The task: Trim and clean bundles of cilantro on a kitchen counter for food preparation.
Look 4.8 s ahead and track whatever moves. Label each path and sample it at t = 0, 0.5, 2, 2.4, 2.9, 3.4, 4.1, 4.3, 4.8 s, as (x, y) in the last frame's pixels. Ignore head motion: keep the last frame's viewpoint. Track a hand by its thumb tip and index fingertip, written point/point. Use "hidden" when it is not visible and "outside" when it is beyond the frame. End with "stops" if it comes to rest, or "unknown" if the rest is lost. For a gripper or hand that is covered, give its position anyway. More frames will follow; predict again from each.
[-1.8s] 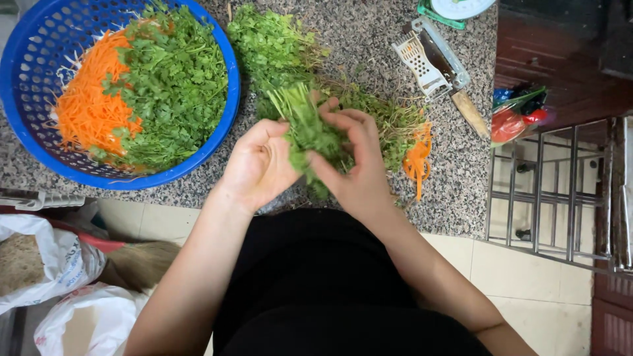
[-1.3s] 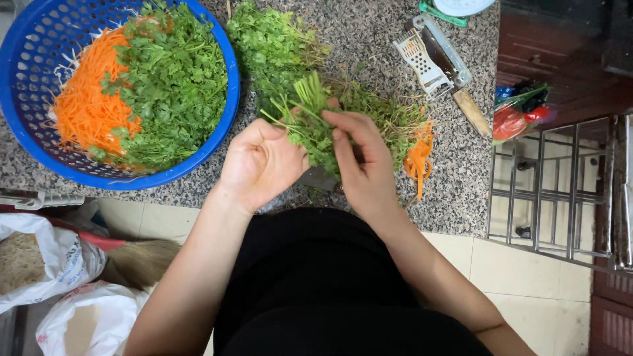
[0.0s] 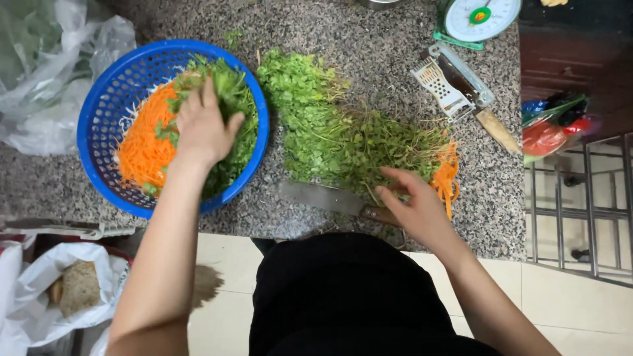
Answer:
leafy cilantro bunch with cut stems: (220, 87) (238, 97) hidden hidden hidden hidden hidden hidden hidden
large knife with wooden handle: (341, 203) (350, 205) (436, 194) (432, 156) (472, 164) (484, 176) (451, 170) (433, 173) (435, 167)
single thin cilantro stem: hidden hidden (358, 112) (398, 152) hidden hidden hidden hidden hidden
left hand: (235, 108)/(200, 72) (254, 135)/(234, 92) (356, 133)/(351, 128) (389, 167)/(389, 164) (436, 179)/(439, 176) (433, 177)/(430, 176) (405, 171)/(400, 172) (400, 169)/(396, 167) (395, 166)/(398, 159)
right hand: (378, 192)/(381, 171) (378, 224)/(382, 207) (424, 204)/(423, 197) (417, 188)/(417, 165) (473, 181)/(452, 176) (499, 174)/(453, 164) (467, 165)/(421, 166) (447, 167)/(414, 187) (453, 159)/(407, 160)

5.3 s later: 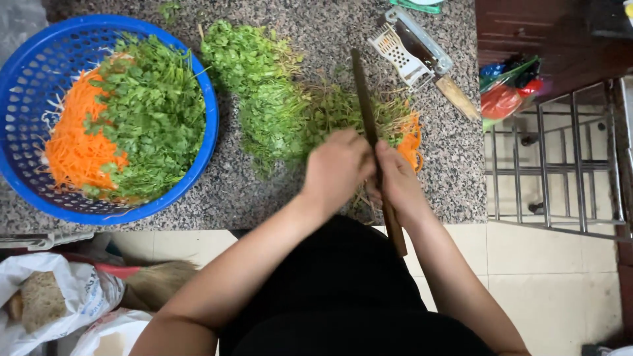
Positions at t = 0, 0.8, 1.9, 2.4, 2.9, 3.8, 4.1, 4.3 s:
large knife with wooden handle: (375, 146) (384, 145) (374, 156) (373, 157) (386, 157) (390, 146) (387, 151) (385, 152)
light green long-stemmed cilantro bunch: (247, 54) (247, 54) (247, 54) (247, 54) (250, 48) (265, 51) (261, 51) (270, 49)
left hand: (369, 160)/(364, 153) (349, 147)/(347, 144) (160, 72)/(152, 65) (188, 77)/(118, 16) (260, 52)/(274, 50) (257, 46)/(258, 31) (263, 49)/(267, 45) (277, 49)/(278, 50)
right hand: (384, 145)/(373, 167) (401, 132)/(365, 136) (381, 137)/(352, 154) (382, 140)/(353, 155) (396, 138)/(364, 150) (397, 137)/(371, 145) (394, 139)/(370, 147) (392, 140)/(369, 148)

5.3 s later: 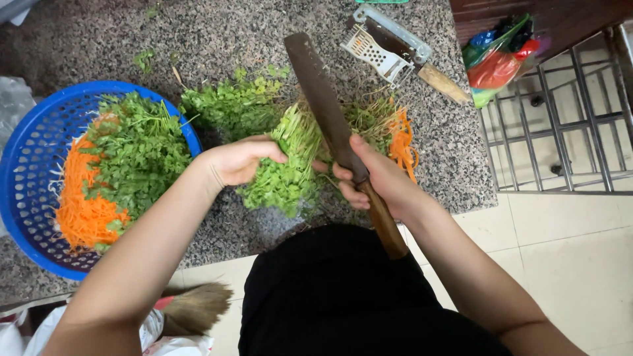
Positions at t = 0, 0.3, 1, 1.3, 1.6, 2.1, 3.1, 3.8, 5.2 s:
large knife with wooden handle: (342, 143) (337, 144) (310, 183) (291, 181) (295, 147) (296, 175) (288, 181) (283, 187) (305, 191)
light green long-stemmed cilantro bunch: (289, 160) (291, 169) (212, 227) (222, 238) (241, 198) (245, 188) (241, 195) (217, 207) (296, 207)
left hand: (281, 155)/(285, 151) (298, 183)/(311, 169) (224, 232)/(230, 211) (235, 239)/(244, 226) (250, 214)/(247, 208) (244, 190)/(239, 186) (249, 189)/(244, 188) (219, 216)/(217, 205) (293, 191)/(313, 160)
right hand: (357, 135)/(341, 168) (349, 139)/(334, 168) (319, 200)/(324, 196) (290, 198)/(293, 192) (292, 165)/(292, 159) (296, 198)/(299, 188) (300, 203)/(289, 189) (281, 207)/(285, 196) (353, 169)/(354, 139)

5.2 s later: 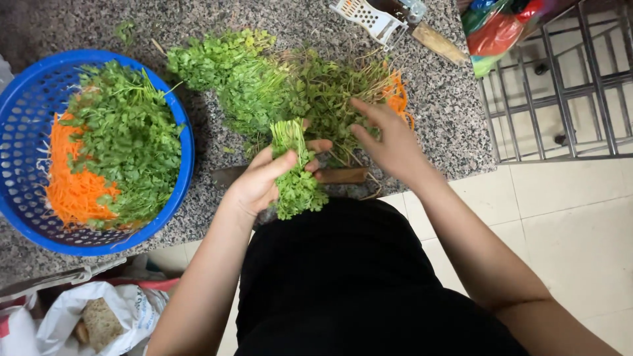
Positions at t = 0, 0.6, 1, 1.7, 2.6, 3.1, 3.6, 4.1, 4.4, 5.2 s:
light green long-stemmed cilantro bunch: (295, 170) (312, 174) (300, 167) (225, 218) (193, 199) (193, 198) (194, 204) (197, 206) (198, 203) (202, 197)
left hand: (291, 152)/(311, 122) (323, 185)/(335, 162) (309, 188)/(299, 193) (229, 216)/(238, 224) (206, 208)/(211, 207) (205, 210)/(210, 211) (206, 213)/(210, 210) (209, 219)/(215, 216) (207, 221)/(205, 204) (195, 229)/(159, 189)
right hand: (352, 133)/(352, 102) (308, 142)/(312, 144) (301, 140)/(306, 142) (214, 195)/(224, 197) (171, 136)/(168, 148) (180, 132)/(187, 149) (187, 139)/(193, 156) (187, 145)/(197, 155) (190, 132)/(193, 149) (200, 134)/(198, 148)

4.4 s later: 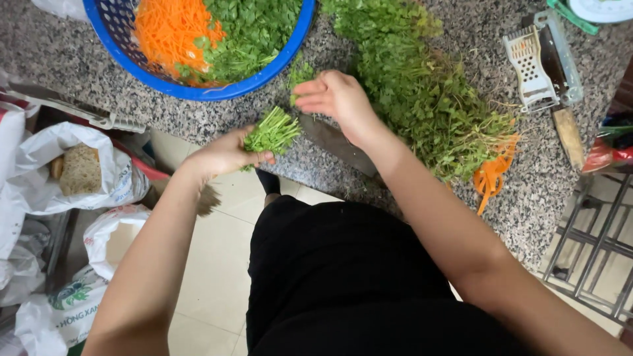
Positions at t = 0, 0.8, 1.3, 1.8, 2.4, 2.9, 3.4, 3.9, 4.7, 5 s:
light green long-stemmed cilantro bunch: (271, 134) (280, 132) (275, 126) (280, 130) (275, 136) (273, 130) (263, 129) (264, 126) (285, 131) (287, 132)
left hand: (269, 156)/(273, 139) (252, 155)/(252, 97) (242, 139)/(251, 96) (243, 140)/(258, 102) (250, 136)/(264, 104) (242, 136)/(253, 102) (243, 142)/(225, 98) (260, 146)/(230, 97) (270, 149)/(251, 99) (273, 150)/(254, 101)
right hand: (326, 72)/(316, 89) (328, 79)/(315, 89) (328, 83)/(323, 102) (312, 89)/(311, 90) (286, 133)/(286, 126) (312, 107)/(314, 103) (315, 110)/(314, 95) (319, 141)/(313, 131) (306, 156)/(311, 141) (300, 150)/(307, 127)

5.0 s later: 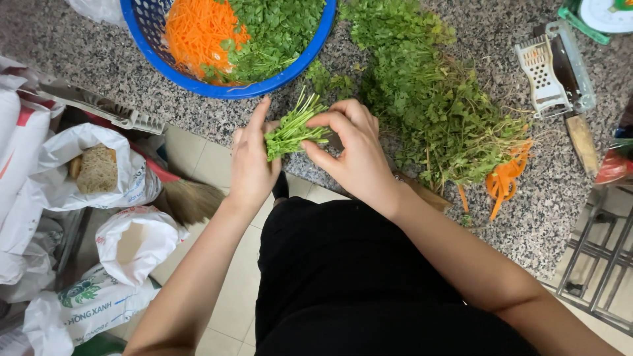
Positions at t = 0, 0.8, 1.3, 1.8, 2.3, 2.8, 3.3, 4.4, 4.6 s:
light green long-stemmed cilantro bunch: (293, 131) (291, 129) (281, 126) (286, 130) (285, 134) (283, 134) (280, 131) (292, 147) (288, 147)
left hand: (278, 149)/(263, 100) (280, 147)/(263, 100) (265, 149)/(240, 101) (270, 150)/(248, 104) (275, 151)/(252, 104) (271, 149)/(244, 106) (269, 149)/(238, 106) (280, 160)/(266, 116) (274, 157)/(259, 115)
right hand: (305, 147)/(313, 125) (298, 142)/(302, 130) (336, 109)/(338, 106) (309, 126)/(312, 119) (289, 150)/(297, 129) (308, 126)/(313, 116) (333, 109)/(340, 103) (301, 148)/(303, 131) (301, 142)/(306, 132)

